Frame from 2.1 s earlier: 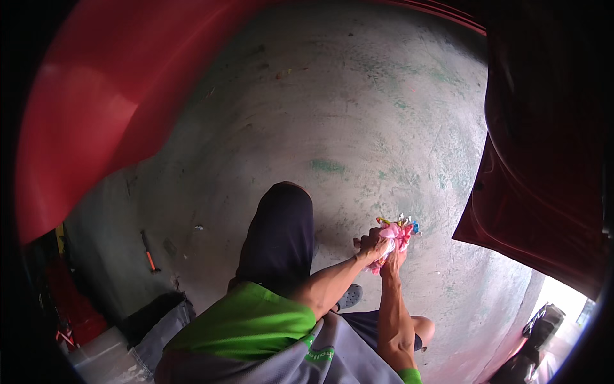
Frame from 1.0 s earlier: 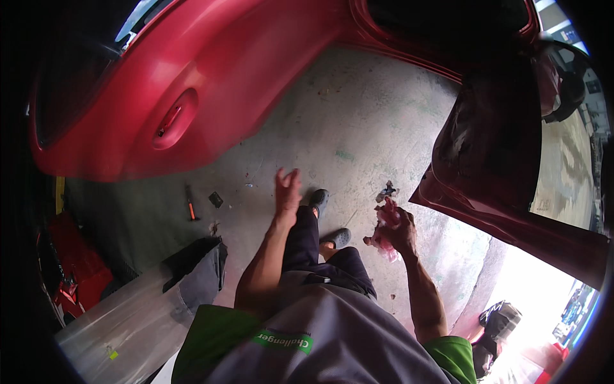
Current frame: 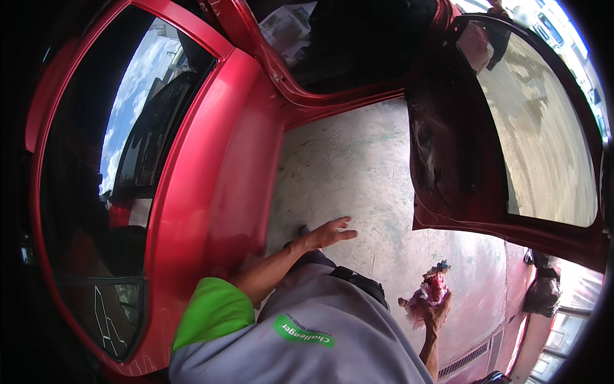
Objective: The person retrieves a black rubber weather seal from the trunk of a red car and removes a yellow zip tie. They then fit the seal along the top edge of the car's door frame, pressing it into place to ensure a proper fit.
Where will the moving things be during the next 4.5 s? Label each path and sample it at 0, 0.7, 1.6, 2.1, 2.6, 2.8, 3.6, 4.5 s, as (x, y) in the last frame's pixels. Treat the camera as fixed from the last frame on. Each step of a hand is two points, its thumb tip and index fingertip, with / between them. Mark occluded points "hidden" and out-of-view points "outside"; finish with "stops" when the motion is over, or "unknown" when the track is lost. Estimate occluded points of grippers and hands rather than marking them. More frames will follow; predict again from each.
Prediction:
crumpled pink and white masking paper wad: (429, 296) (440, 315) (499, 345) (527, 340) (546, 326) (551, 325) (561, 309) (548, 294)
left hand: (355, 234)/(347, 220) (431, 319)/(447, 316) (495, 345)/(499, 350) (528, 343)/(530, 342) (543, 330)/(547, 328) (551, 326)/(555, 326) (563, 298)/(561, 299) (554, 288)/(552, 288)
right hand: (423, 300)/(443, 288) (422, 313)/(458, 313) (491, 339)/(507, 348) (522, 343)/(533, 344) (545, 323)/(551, 324) (550, 322)/(554, 326) (560, 309)/(563, 312) (547, 297)/(546, 299)

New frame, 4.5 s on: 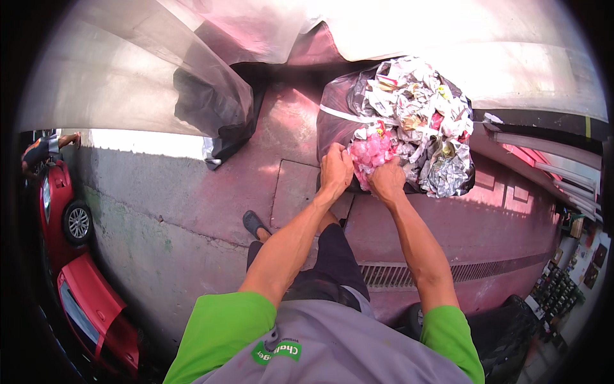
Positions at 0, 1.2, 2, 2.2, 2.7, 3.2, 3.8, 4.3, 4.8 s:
left hand: (345, 150)/(344, 150) (303, 178)/(302, 172) (231, 308)/(238, 307) (197, 310)/(204, 308) (180, 306)/(186, 305) (183, 341)/(184, 341) (176, 345)/(177, 343) (179, 353)/(181, 352) (142, 376)/(141, 374)
right hand: (371, 170)/(382, 170) (313, 140)/(319, 130) (145, 222)/(141, 215) (136, 264)/(135, 260) (133, 293)/(133, 289) (128, 279)/(128, 277) (130, 326)/(130, 323) (136, 350)/(136, 349) (130, 363)/(127, 362)

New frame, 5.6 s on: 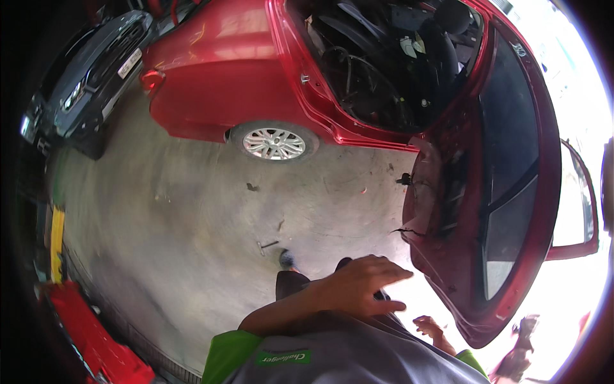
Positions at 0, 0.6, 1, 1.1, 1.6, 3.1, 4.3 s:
black rubber weather seal: hidden hidden hidden hidden (406, 96) (411, 107) (437, 85)
yellow tape label tie: hidden hidden hidden hidden (403, 87) (406, 98) (428, 91)
left hand: (402, 309)/(413, 272) (340, 172)/(344, 160) (326, 95)/(326, 92) (321, 90)/(319, 88) (315, 89)/(314, 91) (368, 117)/(365, 95) (380, 89)/(377, 93)
right hand: (416, 320)/(417, 319) (365, 230)/(369, 232) (343, 97)/(345, 94) (334, 86)/(346, 87) (332, 103)/(343, 105) (399, 106)/(406, 106) (415, 114)/(426, 115)

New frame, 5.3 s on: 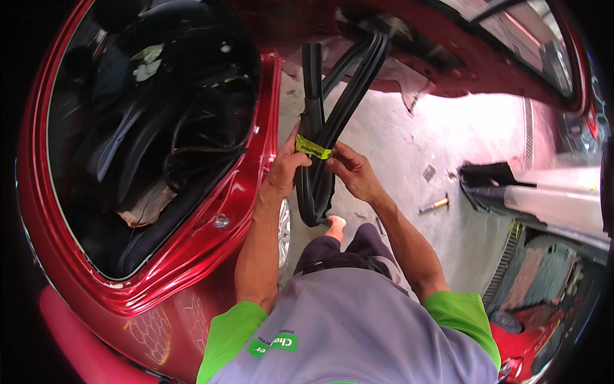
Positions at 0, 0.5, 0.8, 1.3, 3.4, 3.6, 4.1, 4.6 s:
black rubber weather seal: (321, 134) (444, 240) (471, 302) (477, 329) (476, 343) (475, 342) stops
yellow tape label tie: (313, 148) (446, 242) (471, 305) (472, 333) (472, 345) (472, 344) stops
left hand: (306, 161)/(314, 123) (413, 239)/(410, 193) (439, 295)/(445, 249) (443, 316)/(462, 285) (444, 323)/(462, 293) stops
right hand: (330, 162)/(326, 140) (421, 229)/(426, 213) (445, 282)/(455, 263) (450, 315)/(463, 300) (450, 325)/(463, 311) (449, 324)/(462, 310) unknown

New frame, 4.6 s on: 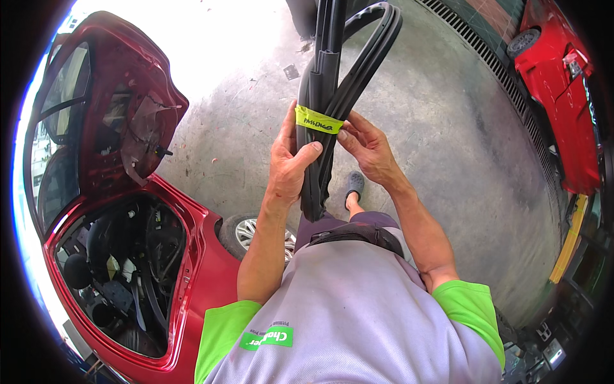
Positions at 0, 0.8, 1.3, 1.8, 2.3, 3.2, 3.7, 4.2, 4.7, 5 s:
black rubber weather seal: (324, 108) (319, 109) (316, 110) (311, 110) (305, 111) (314, 135) (292, 145) (280, 146) (284, 143) (300, 145)
yellow tape label tie: (319, 121) (318, 113) (314, 112) (307, 115) (299, 118) (310, 134) (290, 146) (278, 147) (284, 149) (296, 150)
left hand: (317, 147)/(299, 106) (312, 141)/(297, 106) (308, 140)/(296, 111) (306, 134)/(298, 120) (300, 135)/(292, 115) (307, 152)/(298, 130) (288, 165)/(276, 145) (280, 169)/(262, 150) (287, 170)/(267, 150) (295, 169)/(280, 147)
right hand: (340, 135)/(335, 106) (323, 128)/(326, 118) (318, 140)/(326, 116) (315, 143)/(324, 115) (311, 132)/(307, 110) (317, 150)/(318, 141) (299, 161)/(300, 151) (295, 167)/(287, 140) (300, 161)/(294, 143) (308, 160)/(309, 150)

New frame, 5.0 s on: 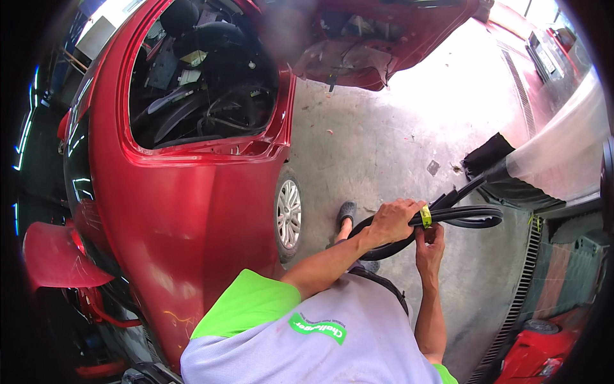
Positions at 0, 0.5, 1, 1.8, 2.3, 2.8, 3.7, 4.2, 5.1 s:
black rubber weather seal: (430, 217) (427, 216) (426, 202) (434, 222) (440, 240) (452, 255) (448, 259) (426, 261) (440, 247)
yellow tape label tie: (425, 216) (426, 215) (421, 203) (421, 215) (432, 235) (447, 249) (449, 245) (438, 262) (432, 258)
left hand: (411, 222)/(423, 203) (414, 222)/(425, 202) (409, 212)/(417, 189) (413, 220)/(426, 200) (426, 237)/(433, 227) (441, 248)/(443, 241) (434, 240)/(442, 234) (429, 253)/(442, 254) (426, 258)/(424, 255)
right hand: (420, 228)/(426, 225) (423, 230)/(431, 222) (417, 219)/(422, 211) (423, 219)/(414, 225) (432, 234)/(425, 237) (450, 247)/(439, 251) (439, 244)/(433, 249) (447, 266)/(442, 272) (434, 261)/(430, 263)

